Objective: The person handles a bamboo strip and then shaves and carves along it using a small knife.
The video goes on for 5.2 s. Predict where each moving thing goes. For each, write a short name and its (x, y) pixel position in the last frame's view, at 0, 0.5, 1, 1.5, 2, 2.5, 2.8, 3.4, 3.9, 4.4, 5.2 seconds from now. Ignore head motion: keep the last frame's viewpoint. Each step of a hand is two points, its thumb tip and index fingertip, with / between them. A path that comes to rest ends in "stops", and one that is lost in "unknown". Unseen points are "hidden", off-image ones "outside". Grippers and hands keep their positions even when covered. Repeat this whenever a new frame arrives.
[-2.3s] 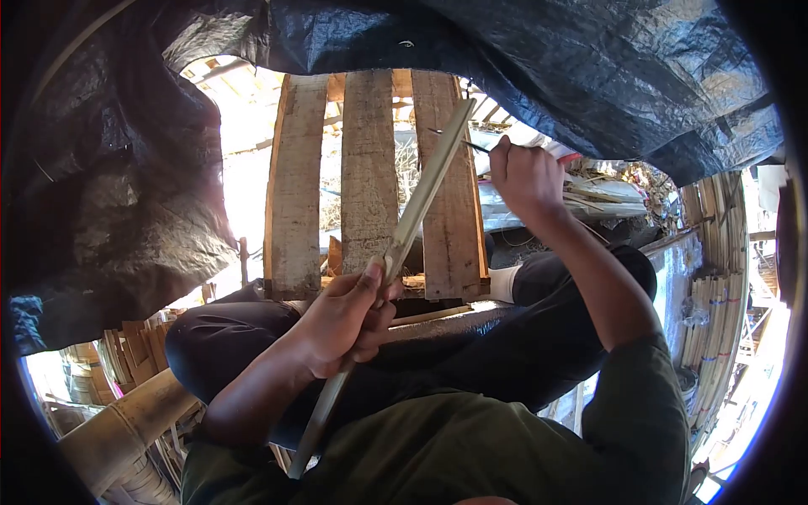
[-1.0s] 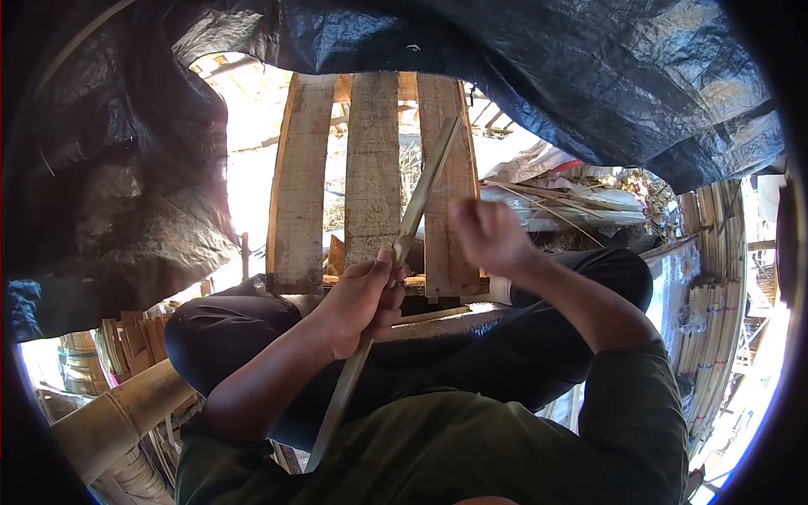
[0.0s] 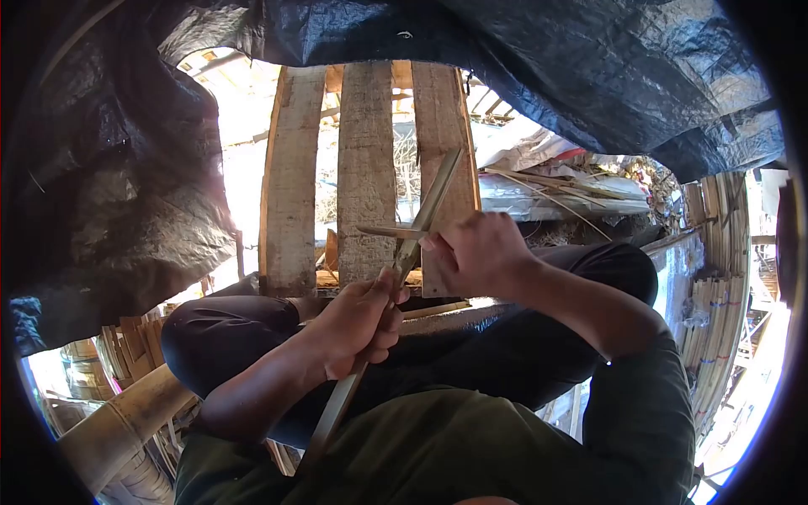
small knife: (414, 235) (452, 174) (430, 217) (463, 168) (411, 246) (423, 239) (425, 235) (447, 190) (453, 182) (429, 199) (428, 218)
left hand: (389, 266)/(401, 302) (383, 268)/(398, 301) (386, 265)/(399, 300) (384, 267)/(395, 301) (381, 255)/(392, 290) (407, 245)/(410, 278) (402, 241)/(409, 276) (400, 244)/(411, 278) (398, 250)/(408, 285) (402, 243)/(410, 275) (400, 243)/(410, 276)
right hand: (429, 237)/(460, 252) (460, 177)/(483, 194) (442, 211)/(472, 227) (463, 169)/(486, 190) (427, 253)/(454, 264) (444, 243)/(470, 254) (445, 240)/(465, 241) (451, 191)/(478, 212) (454, 186)/(484, 213) (444, 203)/(468, 209) (441, 220)/(469, 232)

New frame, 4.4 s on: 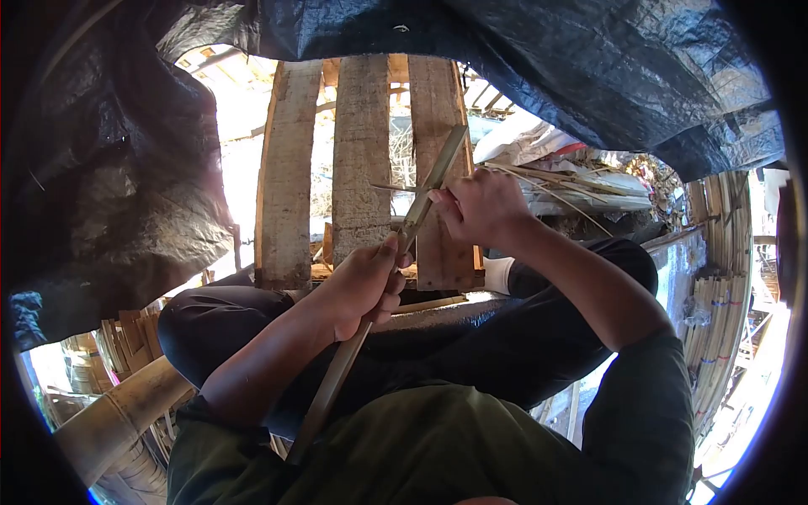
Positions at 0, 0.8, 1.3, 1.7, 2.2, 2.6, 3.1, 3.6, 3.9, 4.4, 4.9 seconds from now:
long bamboo strip: (391, 269) (390, 269) (392, 264) (390, 266) (386, 269) (383, 272) (373, 265) (393, 278) (395, 272) (381, 266) (383, 257)
small knife: (422, 191) (420, 209) (430, 199) (434, 175) (444, 157) (459, 153) (426, 203) (429, 224) (413, 238) (410, 225) (411, 218)
left hand: (393, 235)/(401, 268) (391, 235)/(401, 268) (391, 234)/(401, 268) (390, 235)/(401, 269) (386, 235)/(395, 270) (384, 240)/(393, 275) (373, 230)/(384, 265) (397, 242)/(407, 274) (399, 238)/(412, 269) (385, 231)/(393, 261) (383, 229)/(393, 262)
right hand: (436, 194)/(461, 201) (433, 212)/(462, 225) (435, 202)/(462, 216) (445, 180)/(475, 202) (452, 164)/(479, 180) (462, 152)/(483, 166) (431, 205)/(461, 226) (440, 229)/(467, 248) (432, 243)/(455, 248) (428, 231)/(455, 241) (429, 225)/(448, 232)

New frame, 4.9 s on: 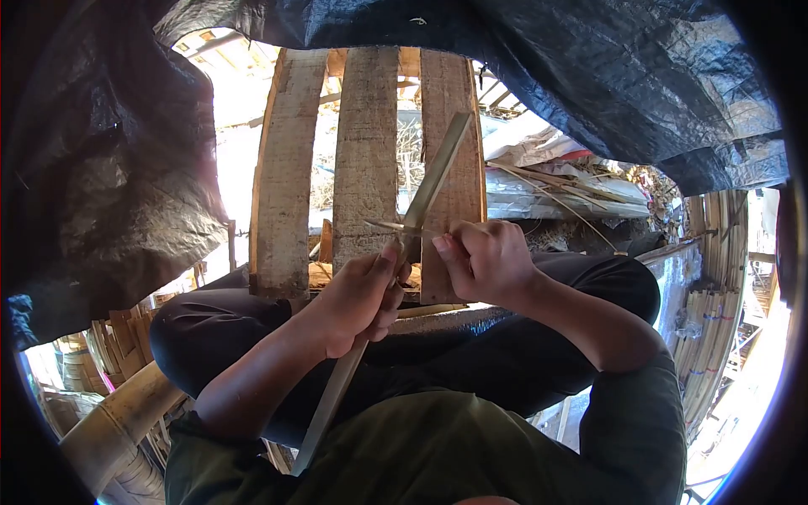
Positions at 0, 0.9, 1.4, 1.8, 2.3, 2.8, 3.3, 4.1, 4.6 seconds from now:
long bamboo strip: (391, 274) (392, 279) (394, 283) (394, 285) (393, 286) (392, 287) (394, 291) (394, 294) (394, 303)
small knife: (423, 232) (432, 220) (437, 201) (446, 190) (444, 184) (432, 217) (419, 239) (460, 184) (416, 241)
left hand: (392, 244)/(402, 279) (395, 250)/(400, 289) (397, 253)/(401, 290) (398, 253)/(402, 291) (397, 254)/(401, 291) (394, 256)/(398, 295) (395, 261)/(401, 299) (397, 259)/(402, 299) (400, 266)/(405, 309)
right hand: (441, 242)/(461, 249) (444, 216)/(469, 222) (445, 206)/(474, 221) (446, 201)/(478, 223) (456, 188)/(485, 211) (449, 212)/(482, 237) (433, 245)/(465, 258) (459, 186)/(487, 213) (437, 237)/(467, 264)

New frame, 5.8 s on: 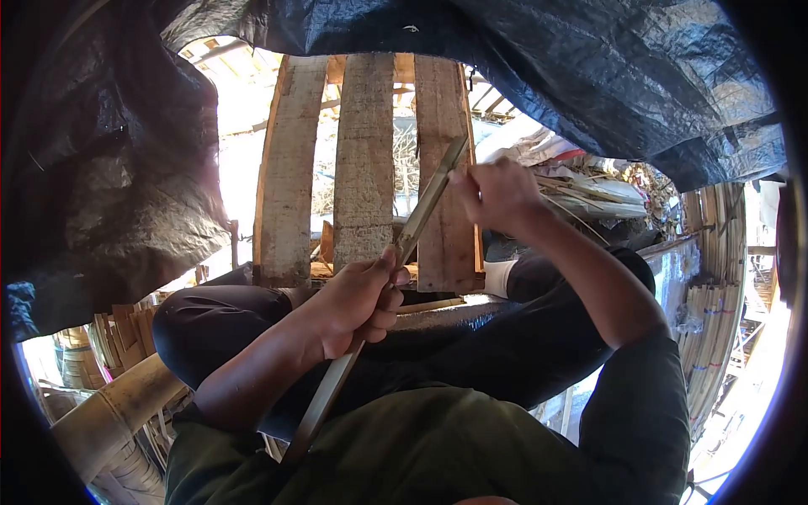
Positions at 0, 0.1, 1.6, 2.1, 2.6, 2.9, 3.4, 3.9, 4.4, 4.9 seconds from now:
small knife: (449, 172) (446, 179) (442, 180) (417, 217) (437, 170) (452, 158) (435, 182) (431, 193) (445, 166) (429, 195)
right hand: (452, 174)/(478, 195) (445, 182)/(476, 205) (442, 181)/(473, 206) (420, 218)/(458, 235) (443, 173)/(472, 198) (453, 165)/(480, 190) (435, 183)/(466, 210) (430, 189)/(464, 213) (443, 166)/(477, 193) (433, 196)/(465, 209)

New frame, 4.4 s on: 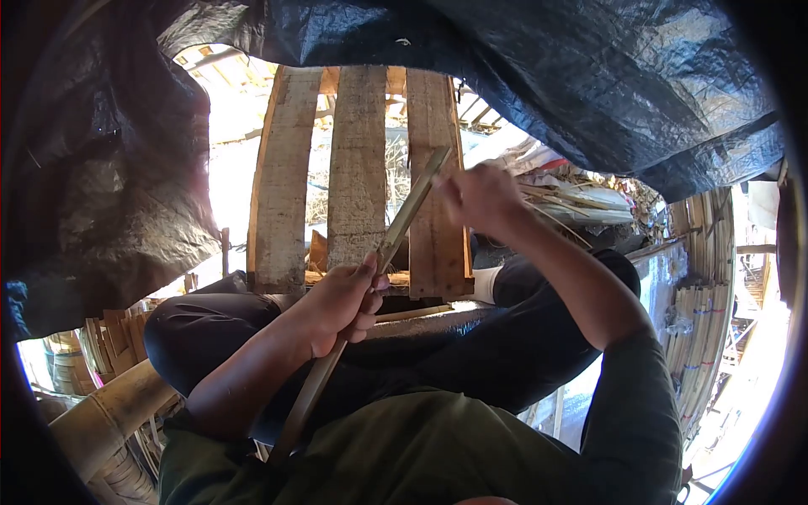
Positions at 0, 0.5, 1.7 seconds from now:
small knife: (437, 178) (421, 207) (403, 240)
right hand: (435, 178)/(467, 204) (426, 208)/(456, 220) (427, 254)/(433, 245)

